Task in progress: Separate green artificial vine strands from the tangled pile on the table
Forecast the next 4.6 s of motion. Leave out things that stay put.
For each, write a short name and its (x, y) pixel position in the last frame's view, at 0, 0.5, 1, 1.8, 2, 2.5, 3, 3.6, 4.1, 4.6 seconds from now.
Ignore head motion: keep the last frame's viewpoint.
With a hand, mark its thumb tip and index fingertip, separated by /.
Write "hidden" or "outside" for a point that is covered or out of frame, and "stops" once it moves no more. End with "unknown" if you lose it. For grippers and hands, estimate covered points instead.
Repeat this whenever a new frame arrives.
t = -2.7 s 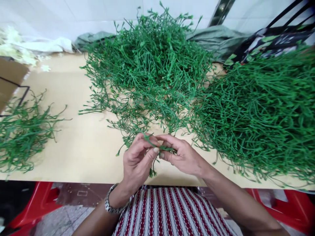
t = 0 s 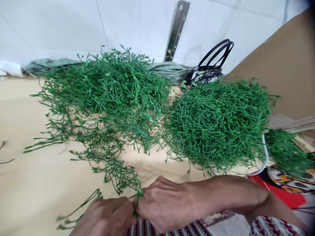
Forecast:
small bundle of green vine strands: (139, 195) (153, 181) (171, 165) (154, 164) (136, 169) (147, 150) (160, 162) (139, 172) (140, 168) (137, 170)
small tangle of green vine strands: (121, 176) (126, 190) (122, 189) (126, 205) (137, 215) (140, 194) (116, 219) stops
single green vine sprig: hidden hidden hidden hidden hidden hidden (127, 165) (131, 175) (127, 175) (126, 177)
right hand: (149, 218)/(151, 215) outside (160, 175)/(158, 175) (136, 182)/(134, 179) (124, 178)/(122, 179) (135, 155)/(140, 153) (142, 167)/(138, 165) (133, 192)/(121, 171) (140, 172)/(139, 173) (145, 169)/(141, 171)

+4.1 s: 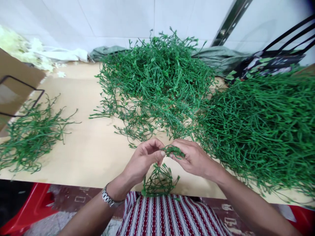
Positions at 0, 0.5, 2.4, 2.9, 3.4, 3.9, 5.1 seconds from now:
small bundle of green vine strands: (174, 151) (170, 152) (290, 111) hidden hidden hidden hidden
small tangle of green vine strands: (159, 181) (159, 181) (159, 181) (159, 181) (159, 181) (141, 169) (146, 168)
single green vine sprig: (161, 154) (159, 155) hidden (133, 160) (119, 162) (120, 160) hidden
right hand: (172, 155)/(171, 156) (176, 154)/(171, 155) (282, 108)/(283, 109) (280, 93)/(287, 81) (170, 176)/(164, 167) (158, 173)/(159, 171) (158, 164)/(159, 164)

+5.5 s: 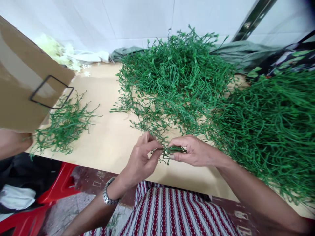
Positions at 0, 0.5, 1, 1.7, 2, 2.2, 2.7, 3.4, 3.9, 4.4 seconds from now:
small tangle of green vine strands: (168, 152) (171, 154) (179, 153) (153, 159) (147, 157) (148, 158) (158, 160) (169, 158) (181, 156) (185, 156)
left hand: (160, 150)/(165, 152) (166, 141)/(164, 142) (177, 151)/(179, 156) (151, 149)/(150, 150) (142, 149)/(142, 149) (143, 152)/(144, 152) (153, 154)/(159, 156) (167, 153)/(169, 160) (177, 150)/(178, 161) (179, 152)/(180, 160)
right hand: (170, 157)/(168, 154) (180, 155)/(177, 154) (183, 150)/(180, 151) (161, 156)/(153, 157) (154, 160)/(148, 158) (154, 155)/(152, 144) (153, 159)/(146, 148) (171, 157)/(165, 151) (181, 157)/(174, 147) (185, 155)/(179, 150)

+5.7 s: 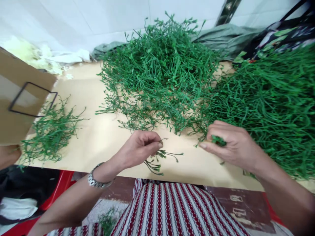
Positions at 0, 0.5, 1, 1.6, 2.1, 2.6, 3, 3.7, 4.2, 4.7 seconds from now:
small tangle of green vine strands: (217, 140) (167, 149) (168, 149) (199, 134) (167, 151) (167, 154) (167, 152) (160, 150) (158, 152) (162, 151)
left hand: (163, 144)/(160, 153) (165, 134)/(160, 135) (160, 135)/(156, 136) (155, 130)/(149, 133) (157, 128)/(153, 130) (156, 123)/(151, 126) (150, 117)/(144, 122) (159, 147)/(155, 146) (149, 149)/(144, 146) (154, 148)/(148, 150)
right hand: (200, 140)/(212, 146) (163, 146)/(162, 136) (160, 143)/(163, 148) (198, 127)/(195, 130) (160, 154)/(160, 143) (162, 156)/(164, 155) (162, 149)/(162, 145) (153, 155)/(158, 158) (154, 154)/(157, 160) (160, 153)/(162, 157)

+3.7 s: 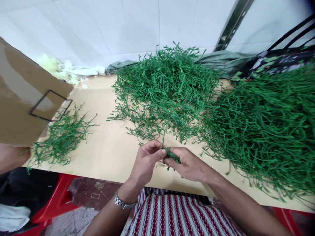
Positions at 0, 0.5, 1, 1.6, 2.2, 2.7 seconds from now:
small tangle of green vine strands: (170, 155) (168, 158) (171, 157) (170, 159) (178, 179) (176, 168)
left hand: (169, 152)/(166, 151) (161, 153)/(155, 151) (164, 153)/(159, 155) (162, 157)/(157, 155) (164, 169)/(159, 170) (164, 163)/(163, 167)
right hand: (163, 160)/(167, 164) (164, 159)/(166, 166) (169, 159)/(170, 164) (179, 161)/(172, 164) (178, 182)/(188, 187) (180, 171)/(181, 175)

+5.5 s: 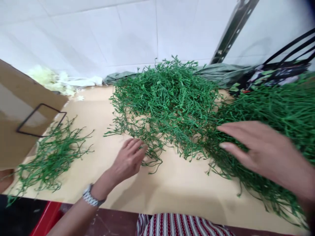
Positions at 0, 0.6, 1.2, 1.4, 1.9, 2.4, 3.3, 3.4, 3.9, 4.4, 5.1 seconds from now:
loose clump of green vine strands: (149, 146) (149, 146) (149, 146) (149, 146) (149, 146) (149, 146) (149, 146) (149, 146) (149, 146) (127, 161) (120, 191)
sparse cluster of green vine sprigs: (118, 127) (118, 127) (118, 127) (118, 127) (112, 137) (93, 156) (96, 150) (96, 147) (97, 134) (98, 147) (98, 147)
left hand: (141, 153)/(147, 146) (148, 168)/(154, 157) (151, 171)/(154, 157) (138, 159)/(138, 147) (100, 145)/(104, 145) (86, 172)/(88, 175) (117, 160)/(118, 161) (113, 156)/(114, 157) (90, 127)/(96, 129) (130, 166)/(137, 157) (106, 184)/(111, 180)
right hand: (213, 147)/(207, 131) (169, 158)/(163, 151) (175, 162)/(167, 157) (175, 163)/(167, 158) (173, 162)/(164, 156) (148, 140)/(146, 132) (160, 153)/(149, 141) (160, 155)/(151, 141) (166, 143)/(163, 138) (155, 143)/(150, 132) (127, 135)/(125, 130)

